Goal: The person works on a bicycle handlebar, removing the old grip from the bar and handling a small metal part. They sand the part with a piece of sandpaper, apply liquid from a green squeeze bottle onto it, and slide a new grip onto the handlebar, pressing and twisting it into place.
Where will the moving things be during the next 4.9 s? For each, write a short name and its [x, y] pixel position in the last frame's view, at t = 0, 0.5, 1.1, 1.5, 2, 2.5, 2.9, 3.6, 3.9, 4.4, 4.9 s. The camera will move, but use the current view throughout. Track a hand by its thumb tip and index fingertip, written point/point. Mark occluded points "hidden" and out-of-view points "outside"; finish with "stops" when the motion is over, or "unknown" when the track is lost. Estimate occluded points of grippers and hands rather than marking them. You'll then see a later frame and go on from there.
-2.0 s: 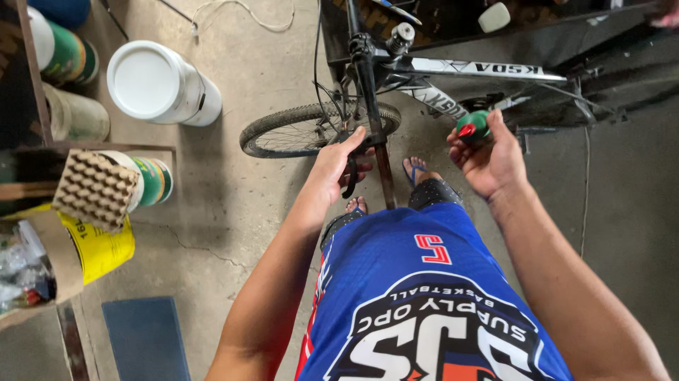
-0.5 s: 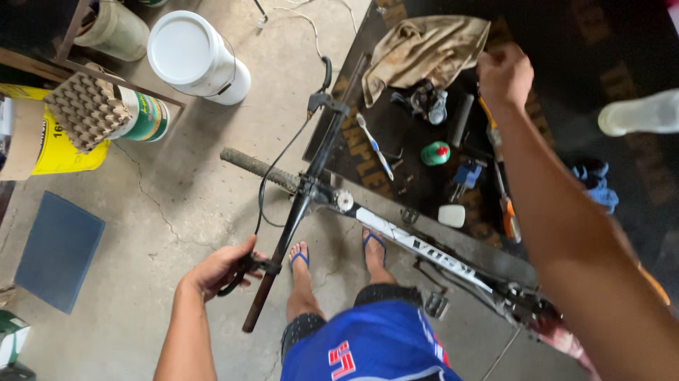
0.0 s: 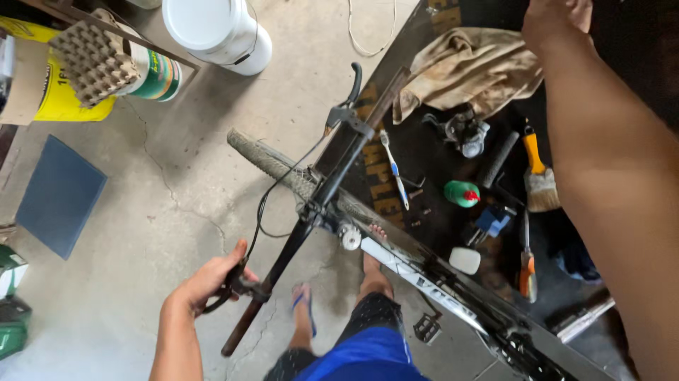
black rubber handlebar grip: hidden hidden [316, 273] outside outside outside outside [255, 339] [249, 342] stops
black and white KSDA bicycle: [419, 286] [414, 279] [380, 310] [360, 338] [367, 349] [358, 348] [346, 343] [324, 325] [320, 325] [318, 323] [322, 318]
left hand: [241, 243]/[251, 284] [244, 249]/[254, 284] [253, 295]/[256, 289] [254, 293]/[257, 289] [257, 288]/[255, 289] [258, 287]/[259, 287] [255, 293]/[259, 289] stops

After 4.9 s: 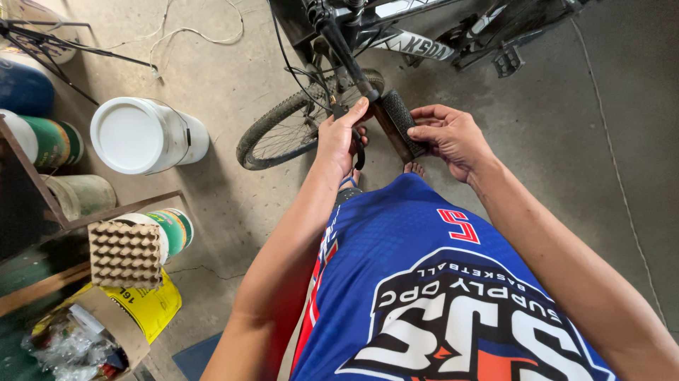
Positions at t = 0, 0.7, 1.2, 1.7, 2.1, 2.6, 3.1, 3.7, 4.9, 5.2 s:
black and white KSDA bicycle: [414, 30] [417, 29] [413, 33] [405, 33] [398, 32] [402, 30] stops

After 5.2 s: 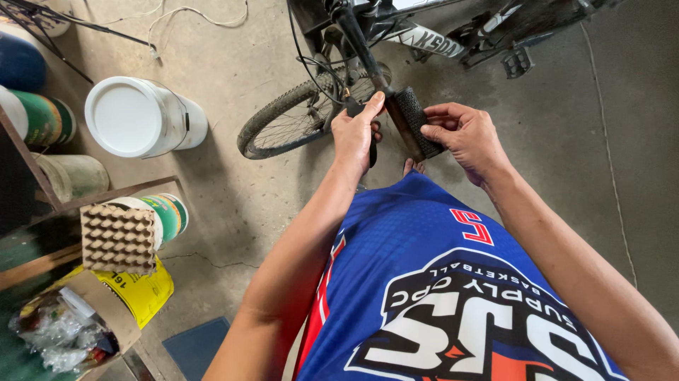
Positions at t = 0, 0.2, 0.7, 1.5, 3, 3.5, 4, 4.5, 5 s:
black rubber handlebar grip: [418, 122] [418, 121] [420, 123] [456, 40] outside outside stops
black and white KSDA bicycle: [422, 25] [422, 23] [439, 21] [444, 8] [453, 12] [427, 24] [449, 14] [450, 4] outside
left hand: [380, 95]/[379, 102] [367, 91]/[378, 103] [369, 99]/[379, 102] [348, 84]/[379, 98] [334, 78]/[375, 110] [339, 78]/[375, 113] [341, 77]/[374, 112] [320, 86]/[373, 109] [308, 97]/[359, 115]
right hand: [425, 130]/[421, 113] [424, 129]/[422, 114] [427, 127]/[424, 115] [464, 45]/[462, 28] outside outside outside outside outside

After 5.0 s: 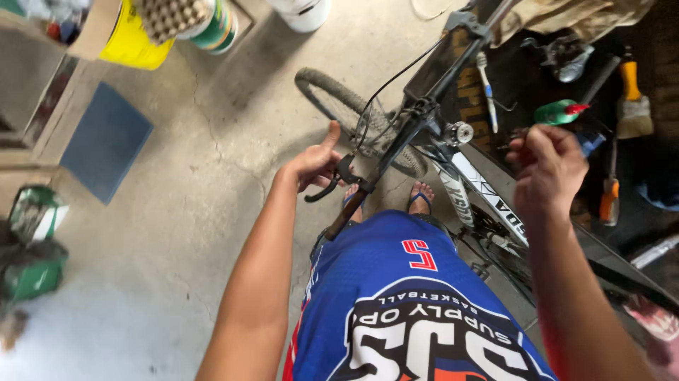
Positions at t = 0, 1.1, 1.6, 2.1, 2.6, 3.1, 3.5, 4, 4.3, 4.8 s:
small dark metal bolt: [517, 141] [486, 163] [474, 174] [506, 171] [489, 176] [486, 176] [487, 182] [480, 276] [442, 322] [467, 375]
white and blue toothbrush: [487, 91] [487, 91] [487, 91] [487, 91] [487, 91] [480, 81] [548, 139] [521, 308] [475, 351] outside
left hand: [328, 122]/[342, 171] [497, 169]/[495, 168] [486, 181]/[482, 176] [517, 177]/[512, 173] [503, 185]/[495, 180] [495, 186]/[491, 180] [495, 192]/[496, 185] [478, 293]/[483, 293] [439, 343]/[442, 347] outside
right hand: [529, 136]/[528, 133] [640, 141]/[646, 139] [594, 159]/[597, 154] [642, 138]/[641, 135] [493, 106]/[493, 99] [490, 103]/[493, 87] [550, 156]/[540, 145] [529, 315]/[532, 308] [484, 360]/[486, 353] outside

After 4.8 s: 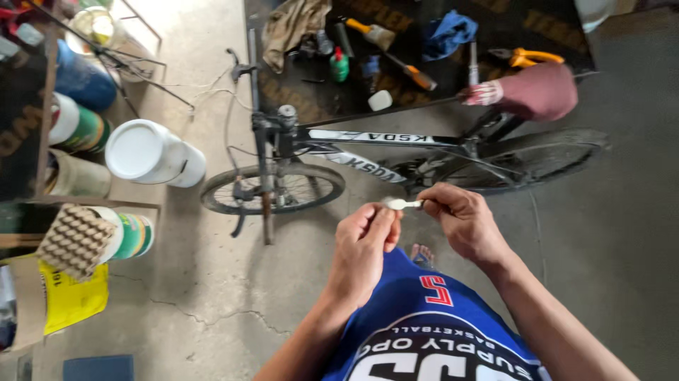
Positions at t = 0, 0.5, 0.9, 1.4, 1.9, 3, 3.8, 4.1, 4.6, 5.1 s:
small dark metal bolt: [385, 205] [417, 203] [425, 202] [408, 203] [391, 202] [386, 200] [390, 204] [372, 206] [316, 212] [292, 201]
white and blue toothbrush: [416, 204] [454, 196] [467, 189] [462, 192] [440, 188] [415, 192] [438, 188] [415, 187] [352, 178] [327, 167]
left hand: [388, 207]/[398, 216] [416, 208]/[429, 217] [423, 212]/[435, 215] [409, 211]/[421, 214] [386, 208]/[402, 216] [383, 203]/[396, 223] [389, 212]/[389, 209] [374, 215]/[368, 212] [313, 223]/[302, 212] [282, 208]/[279, 205]
right hand: [433, 206]/[429, 201] [462, 195]/[458, 190] [468, 191]/[463, 189] [466, 192]/[464, 190] [445, 189]/[442, 187] [431, 192]/[429, 191] [420, 212]/[416, 208] [398, 213]/[393, 208] [334, 203]/[329, 203] [310, 190]/[307, 188]

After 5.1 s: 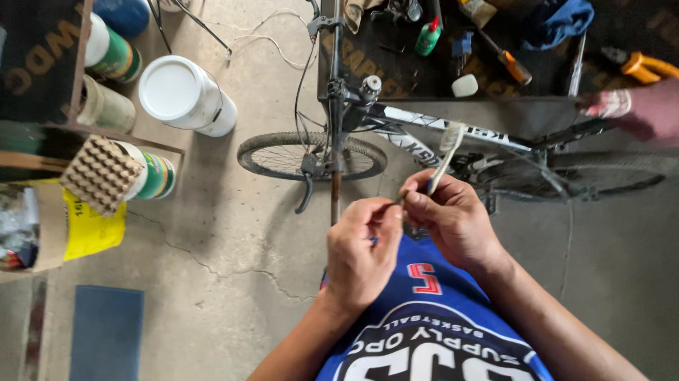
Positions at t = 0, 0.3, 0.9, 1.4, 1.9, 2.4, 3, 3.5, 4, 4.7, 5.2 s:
small dark metal bolt: [400, 200] [368, 156] [350, 140] [227, 225] [106, 284] outside outside outside outside outside outside
white and blue toothbrush: [441, 167] [447, 106] [387, 72] [360, 79] hidden hidden hidden hidden hidden hidden hidden
left hand: [397, 210]/[390, 204] [368, 166]/[366, 167] [352, 149]/[349, 153] [225, 237]/[231, 235] [95, 300]/[109, 292] outside outside outside outside outside outside
right hand: [417, 190]/[411, 186] [447, 120]/[442, 110] [393, 80]/[399, 73] [388, 66]/[389, 61] [119, 286]/[115, 279] outside outside outside outside outside outside

